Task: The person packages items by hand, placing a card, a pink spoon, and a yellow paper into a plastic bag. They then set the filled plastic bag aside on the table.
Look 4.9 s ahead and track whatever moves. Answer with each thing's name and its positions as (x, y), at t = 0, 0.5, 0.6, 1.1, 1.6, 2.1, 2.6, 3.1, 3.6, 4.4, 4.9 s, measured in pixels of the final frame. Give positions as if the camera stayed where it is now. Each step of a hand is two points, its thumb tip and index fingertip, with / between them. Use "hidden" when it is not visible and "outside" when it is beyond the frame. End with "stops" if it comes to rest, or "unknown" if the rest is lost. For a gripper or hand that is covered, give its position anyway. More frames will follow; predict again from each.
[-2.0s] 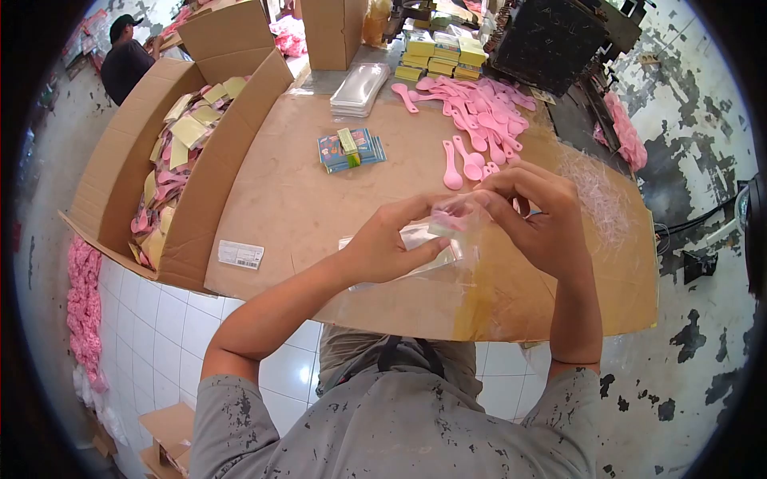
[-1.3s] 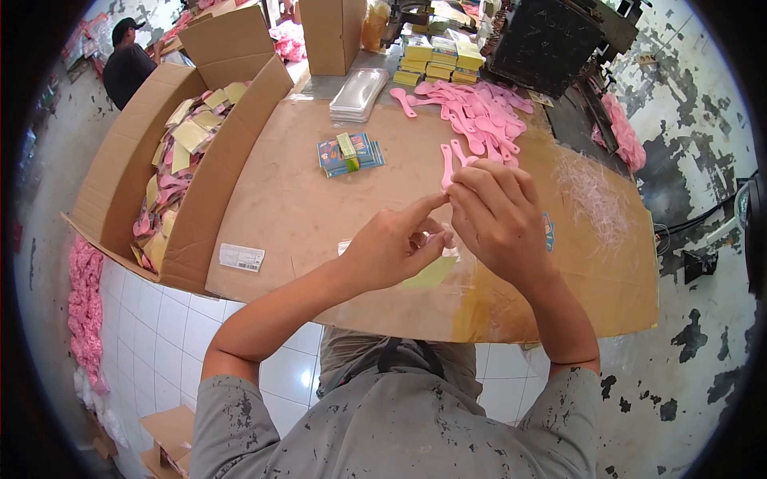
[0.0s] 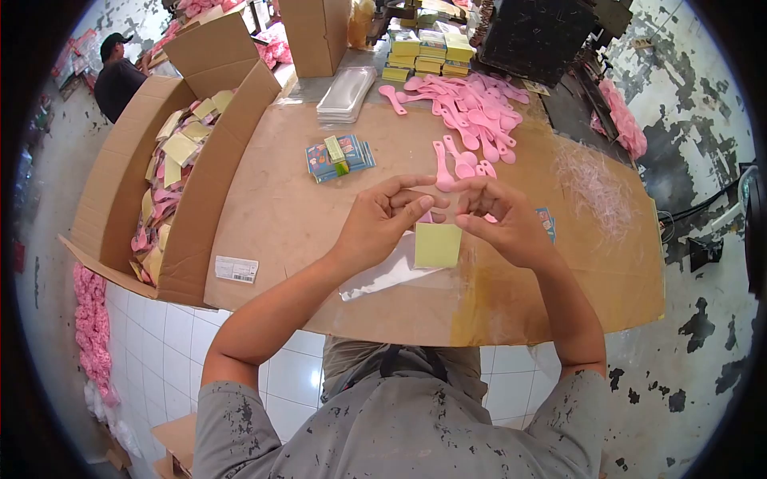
clear bag with yellow-backed card and pink spoon: (437, 242) (445, 237) (445, 244) (442, 244) (439, 232) (317, 97) hidden hidden hidden hidden hidden
clear plastic bag: hidden hidden hidden hidden hidden (398, 262) (398, 262) (409, 259) (423, 221) (420, 240) (422, 240)
blue picture card with yellow back: (545, 223) (545, 223) (545, 223) (545, 223) (545, 223) (545, 223) (534, 224) (493, 238) (477, 230) (468, 231) (432, 226)
left hand: (428, 200)/(437, 182) (425, 210)/(436, 203) (426, 211)/(436, 202) (424, 208)/(436, 203) (419, 201)/(431, 186) (301, 122)/(312, 108) (419, 242)/(419, 215) (418, 231)/(417, 222) (420, 208)/(420, 190) (432, 229)/(432, 186) (431, 225)/(423, 176)
right hand: (463, 219)/(452, 196) (469, 208)/(463, 201) (471, 210)/(464, 202) (471, 217)/(461, 209) (459, 233)/(448, 212) (509, 196)/(504, 184) (543, 216)/(541, 208) (503, 234)/(499, 226) (481, 226)/(478, 216) (482, 221)/(480, 212) (461, 227)/(462, 206)

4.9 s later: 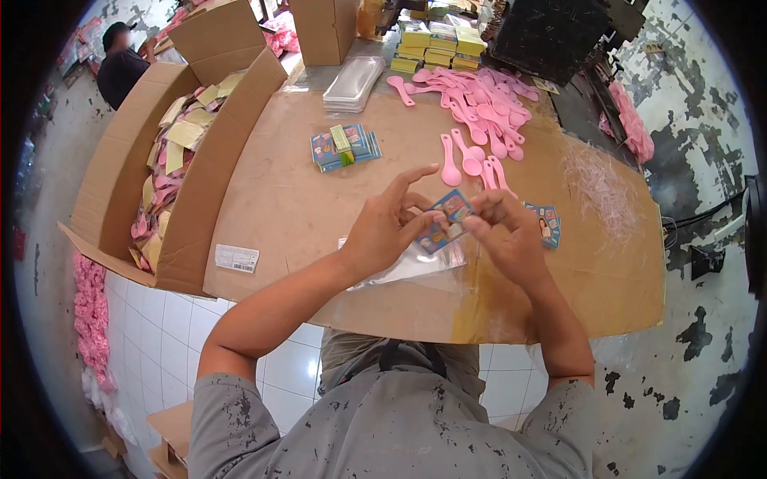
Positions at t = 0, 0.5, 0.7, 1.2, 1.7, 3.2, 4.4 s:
clear plastic bag: (429, 235) (427, 238) (428, 238) (426, 239) (429, 243) (426, 266) (439, 249)
blue picture card with yellow back: (443, 222) (425, 239) (423, 241) (422, 242) (420, 254) (421, 279) (439, 256)
pink plastic spoon: (502, 177) (503, 184) (503, 186) (494, 179) (458, 196) hidden (440, 220)
left hand: (437, 219)/(431, 169) (440, 226)/(443, 188) (437, 225)/(444, 197) (439, 225)/(448, 195) (441, 217)/(450, 200) (437, 236)/(443, 193) (438, 213)/(443, 197)
right hand: (467, 223)/(469, 201) (475, 209)/(473, 194) (503, 173)/(503, 160) (506, 160)/(511, 125) (482, 182)/(484, 151) (452, 213)/(452, 194) (556, 199)/(555, 191)

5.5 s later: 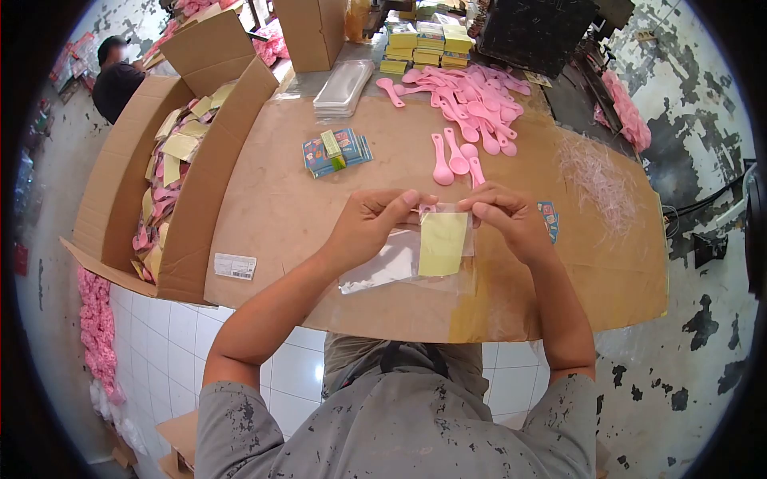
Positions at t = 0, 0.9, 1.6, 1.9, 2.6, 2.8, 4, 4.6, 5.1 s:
clear plastic bag: (443, 242) (437, 227) (184, 106) hidden hidden hidden hidden hidden hidden
blue picture card with yellow back: (442, 243) (437, 228) (183, 103) hidden hidden hidden hidden hidden hidden
pink plastic spoon: (429, 212) (421, 195) hidden hidden hidden hidden hidden hidden hidden
clear plastic bag: hidden hidden (395, 259) (395, 259) (398, 262) (394, 258) (402, 237) (404, 242) (420, 239)
blue picture card with yellow back: (546, 220) (546, 220) (546, 220) (532, 221) (442, 276) (440, 271) (455, 192) (453, 197) (426, 232)
left hand: (418, 202)/(432, 198) (415, 196)/(425, 176) (293, 117)/(307, 103) (414, 231)/(416, 208) (420, 225)/(417, 219) (419, 220)/(415, 212) (420, 221)/(422, 181) (424, 224)/(424, 180) (428, 247)/(436, 197)
right hand: (474, 213)/(462, 208) (458, 228)/(450, 200) (545, 193)/(545, 172) (545, 212)/(547, 199) (464, 262)/(453, 252) (462, 260)/(448, 249) (485, 189)/(483, 176) (483, 196)/(482, 183) (453, 213)/(452, 202)

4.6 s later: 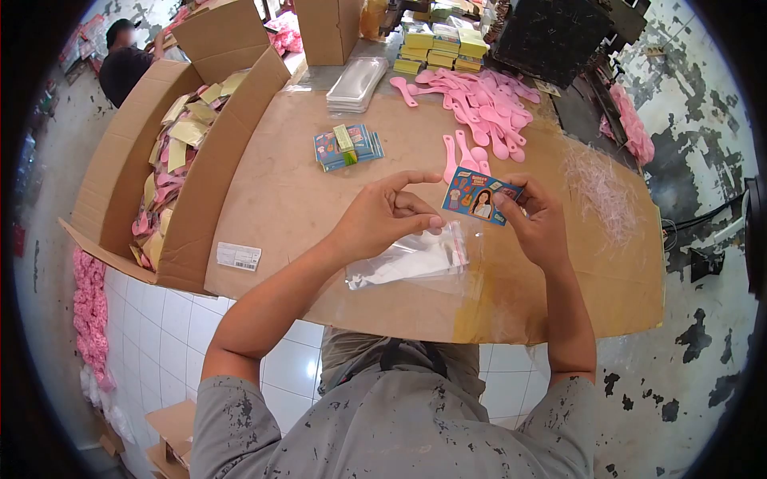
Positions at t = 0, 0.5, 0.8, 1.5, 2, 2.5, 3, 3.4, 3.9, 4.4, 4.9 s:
clear plastic bag: (419, 239) (435, 238) (434, 232) (430, 236) (431, 241) (430, 249) (438, 249) (438, 261) (434, 258) (427, 270) (429, 276)
blue picture card with yellow back: (482, 196) (449, 230) (453, 216) (426, 238) (429, 243) (424, 257) (431, 263) (437, 270) (433, 265) (423, 279) (424, 286)
pink plastic spoon: (495, 192) (495, 192) (495, 192) (490, 188) (482, 195) (465, 207) (437, 248) (426, 285) (435, 238) hidden hidden
left hand: (437, 223)/(438, 180) (439, 246)/(449, 197) (440, 235)/(444, 194) (441, 227)/(446, 207) (446, 240)/(449, 214) (445, 239)/(450, 226) (447, 240)/(460, 234) (445, 241)/(465, 216) (440, 224)/(456, 195) (446, 241)/(454, 192) (446, 245)/(459, 203)
right hand: (496, 199)/(494, 187) (466, 214)/(464, 203) (462, 216)/(465, 198) (495, 188)/(497, 169) (487, 186)/(496, 139) (481, 193)/(494, 159) (513, 191)/(483, 181) (476, 228)/(471, 216) (480, 196)/(480, 172) (462, 203)/(459, 187) (466, 213)/(466, 202)

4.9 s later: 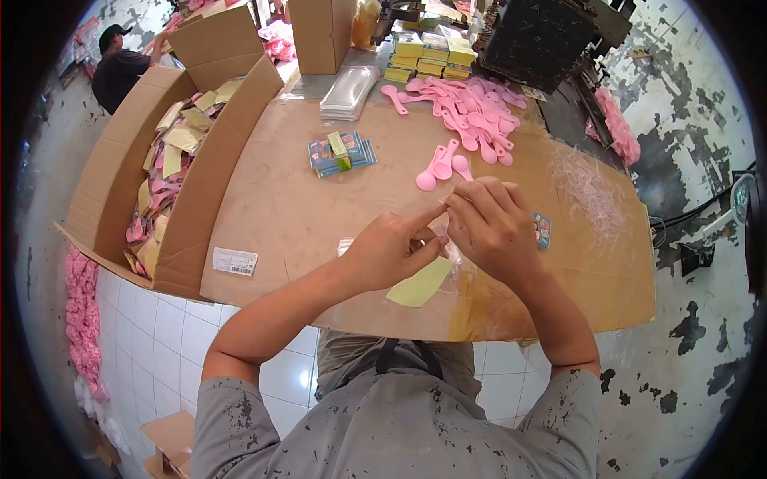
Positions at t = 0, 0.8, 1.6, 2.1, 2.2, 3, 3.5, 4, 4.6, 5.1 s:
clear plastic bag: (425, 272) (433, 246) (440, 239) (445, 241) (447, 241) (445, 243) (444, 223) hidden hidden hidden
blue picture card with yellow back: (421, 283) (432, 252) (440, 240) (445, 242) (447, 242) (445, 243) (444, 220) hidden hidden hidden
clear plastic bag: hidden hidden hidden hidden hidden hidden hidden (401, 256) (410, 257) (423, 242)
blue picture card with yellow back: (542, 231) (542, 231) (542, 231) (542, 231) (542, 231) (542, 231) (542, 231) (530, 225) (529, 214) (489, 216)
left hand: (440, 244)/(451, 204) (430, 210)/(438, 194) (429, 208)/(436, 201) (426, 213)/(435, 204) (426, 215)/(435, 208) (429, 215)/(435, 206) (433, 220)/(437, 209) (413, 213)/(409, 188) (419, 236)/(418, 226) (431, 225)/(432, 210)
right hand: (458, 213)/(458, 202) (611, 215)/(612, 195) (459, 215)/(453, 205) (469, 214)/(460, 207) (471, 215)/(461, 209) (467, 214)/(461, 197) (468, 224)/(459, 204) (537, 221)/(537, 208) (539, 218)/(538, 206) (492, 215)/(492, 198)

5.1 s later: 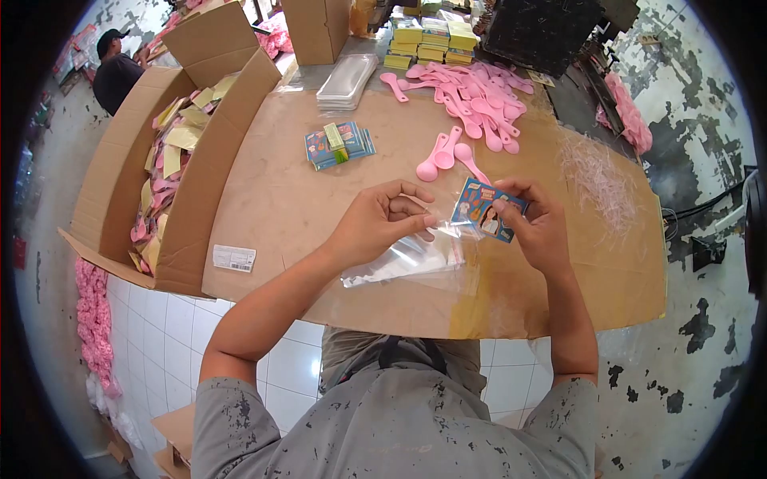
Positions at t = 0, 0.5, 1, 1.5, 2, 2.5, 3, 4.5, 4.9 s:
clear plastic bag: (419, 237) (424, 236) (409, 241) (415, 241) (417, 254) (432, 245) (418, 250) (415, 230) (416, 228)
blue picture card with yellow back: (489, 210) (450, 223) (409, 240) (414, 242) (415, 262) (441, 245) (417, 256) (415, 229) (416, 227)
pink plastic spoon: (470, 162) (470, 162) (471, 165) (464, 211) (411, 255) (440, 227) hidden (413, 258) (412, 257)
left hand: (429, 219)/(430, 203) (432, 227)/(438, 197) (424, 211)/(427, 186) (426, 217)/(431, 201) (433, 229)/(446, 218) (429, 248)/(454, 219) (423, 219)/(439, 189) (417, 199)/(426, 191) (414, 202)/(420, 196)
right hand: (495, 208)/(494, 189) (470, 203)/(469, 185) (482, 181)/(483, 170) (494, 196)/(486, 196) (480, 219)/(451, 175) (469, 197)/(471, 189) (455, 189)/(454, 172) (626, 182)/(628, 173) (631, 174)/(626, 160)

